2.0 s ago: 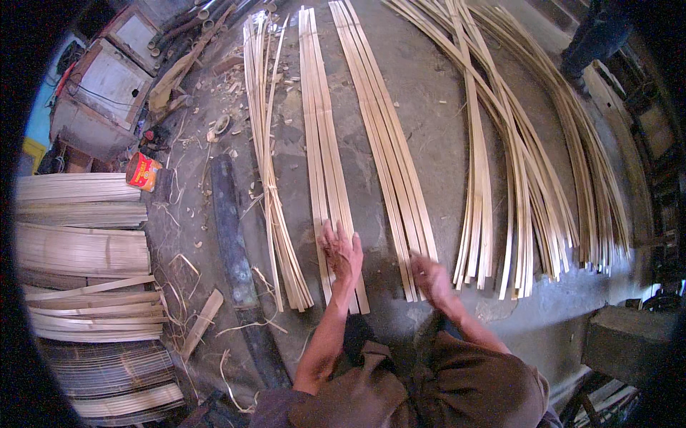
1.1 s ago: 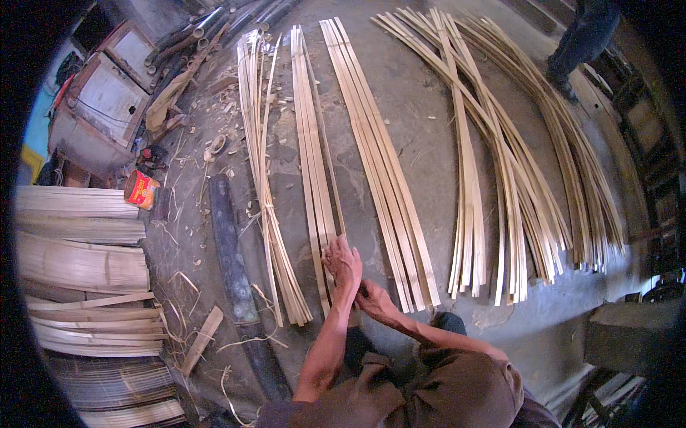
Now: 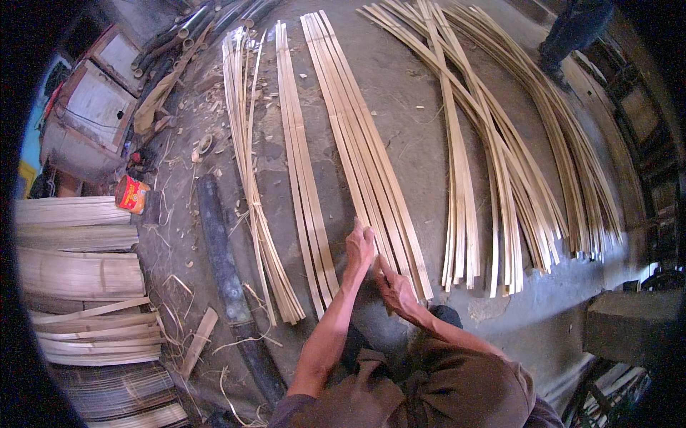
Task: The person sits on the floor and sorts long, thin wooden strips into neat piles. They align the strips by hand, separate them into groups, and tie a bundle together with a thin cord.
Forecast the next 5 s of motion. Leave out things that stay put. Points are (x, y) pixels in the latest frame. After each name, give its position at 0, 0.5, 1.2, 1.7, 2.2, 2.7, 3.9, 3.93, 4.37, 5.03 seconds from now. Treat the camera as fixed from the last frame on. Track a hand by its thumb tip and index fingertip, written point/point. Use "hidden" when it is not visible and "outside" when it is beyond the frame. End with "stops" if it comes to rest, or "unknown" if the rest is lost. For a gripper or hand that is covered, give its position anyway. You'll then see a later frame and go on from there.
long thin bamboo strip: (385, 152) (385, 152) (385, 152) (385, 152) (385, 152) (385, 152) (418, 133) (428, 131) (512, 111) (514, 125)
long thin bamboo strip: (310, 170) (310, 170) (310, 172) (323, 169) (340, 164) (352, 158) (340, 157) stops
long thin bamboo strip: (302, 171) (302, 171) (303, 174) (314, 171) (332, 166) (343, 159) (332, 158) stops
long thin bamboo strip: (294, 172) (294, 172) (296, 176) (307, 173) (324, 168) (336, 161) (325, 159) stops
left hand: (369, 228)/(356, 218) (377, 229)/(362, 220) (320, 261)/(304, 253) (339, 259)/(338, 255) (353, 251)/(351, 250) (357, 244)/(352, 244) (339, 252)/(331, 256) stops
right hand: (380, 275)/(381, 254) (379, 281)/(386, 255) (338, 291)/(343, 285) (352, 293)/(356, 300) (370, 285)/(374, 259) (377, 289)/(372, 281) (449, 233)/(449, 234) (459, 233)/(460, 231) (547, 200)/(549, 193) (547, 202)/(550, 198)

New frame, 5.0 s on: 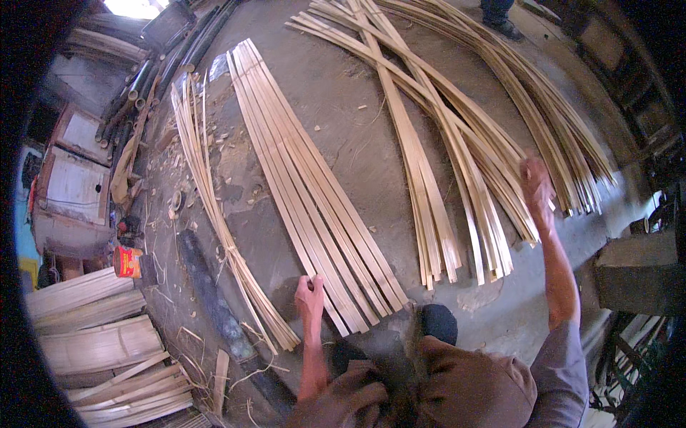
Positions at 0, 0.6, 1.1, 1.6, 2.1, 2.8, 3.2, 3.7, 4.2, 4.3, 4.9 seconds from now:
long thin bamboo strip: (323, 168) (329, 164) (393, 120) (408, 130) (408, 142) hidden hidden hidden hidden hidden hidden
long thin bamboo strip: (315, 172) (315, 172) (315, 172) (315, 172) (310, 176) (325, 164) (423, 111) (456, 104) hidden hidden hidden
right hand: (518, 169)/(521, 162) (387, 242)/(391, 242) (420, 216)/(427, 196) (431, 221)/(435, 205) (371, 265)/(372, 248) (389, 246)/(390, 241) (491, 193)/(495, 180) (526, 192)/(529, 184) (370, 260)/(374, 245) (363, 261)/(369, 245) (377, 245)/(377, 243)

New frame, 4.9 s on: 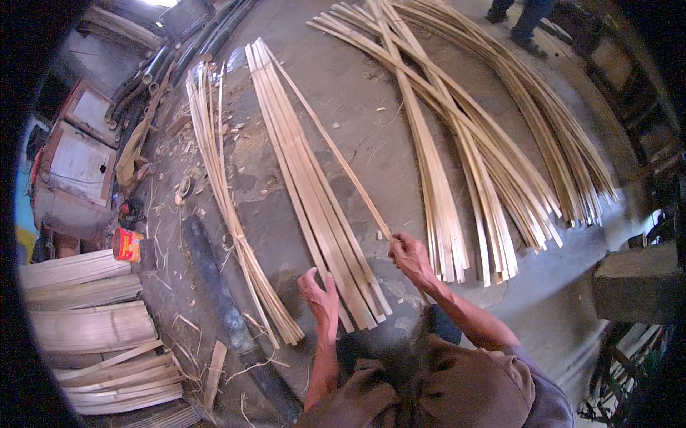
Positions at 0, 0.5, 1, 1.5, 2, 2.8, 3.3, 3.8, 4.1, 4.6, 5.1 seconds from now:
long thin bamboo strip: (345, 165) (458, 121) (466, 136) hidden hidden hidden hidden hidden hidden hidden hidden
long thin bamboo strip: (320, 178) (320, 172) (326, 175) (390, 116) (469, 101) hidden hidden hidden hidden hidden hidden
long thin bamboo strip: (313, 182) (313, 182) (313, 182) (313, 182) (313, 182) (318, 188) (363, 166) (419, 131) (425, 137) (421, 142) hidden
long thin bamboo strip: (305, 185) (305, 185) (305, 185) (305, 185) (305, 185) (305, 185) (305, 185) (305, 185) (305, 185) (309, 186) (370, 135)
left hand: (333, 275)/(318, 269) (368, 264)/(352, 256) (377, 260)/(371, 255) (416, 290)/(414, 283) (369, 295)/(369, 291) (334, 290)/(321, 285) (341, 287)/(330, 283) (341, 284)/(326, 279) (344, 284)/(327, 278) (347, 282)/(337, 278) (344, 279)/(348, 279)
right hand: (392, 242)/(391, 241) (475, 216)/(479, 200) (487, 219)/(495, 202) (450, 223)/(455, 211) (524, 172)/(525, 165) (364, 269)/(368, 258) (399, 241)/(402, 237) (432, 218)/(442, 201) (437, 222)/(444, 206) (364, 274)/(364, 265) (432, 225)/(435, 218)

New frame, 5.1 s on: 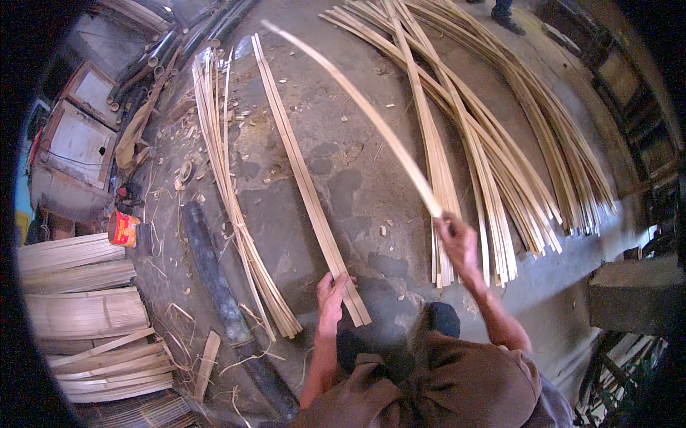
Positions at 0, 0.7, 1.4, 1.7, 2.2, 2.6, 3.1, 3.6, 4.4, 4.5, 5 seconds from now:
long thin bamboo strip: (383, 128) (476, 125) hidden hidden hidden hidden hidden hidden hidden hidden hidden
long thin bamboo strip: (303, 175) (310, 171) (390, 125) (469, 121) (477, 131) hidden hidden hidden hidden hidden hidden
long thin bamboo strip: (297, 179) (300, 174) (320, 172) (324, 170) (327, 169) (356, 172) (477, 95) (478, 110) (467, 90) (451, 93) hidden
tied bundle of bamboo strips: (232, 207) (232, 207) (232, 207) (232, 207) (232, 207) (232, 207) (232, 207) (232, 207) (230, 196) (219, 207) (272, 239)
left hand: (345, 273)/(348, 273) (346, 274)/(348, 273) (389, 288)/(390, 288) (393, 286)/(393, 287) (396, 285)/(396, 287) (435, 302)/(435, 297) (385, 300)/(386, 296) (307, 297)/(303, 291) (259, 247)/(256, 243) (255, 251)/(253, 250) (314, 307)/(305, 308)
right hand: (437, 223)/(440, 217) (526, 204)/(531, 192) (445, 229)/(449, 214) (488, 208)/(492, 195) (502, 211)/(506, 200) (417, 260)/(420, 244) (523, 180)/(528, 167) (531, 175)/(532, 168) (526, 183)/(525, 171) (514, 181)/(511, 170) (439, 212)/(433, 204)

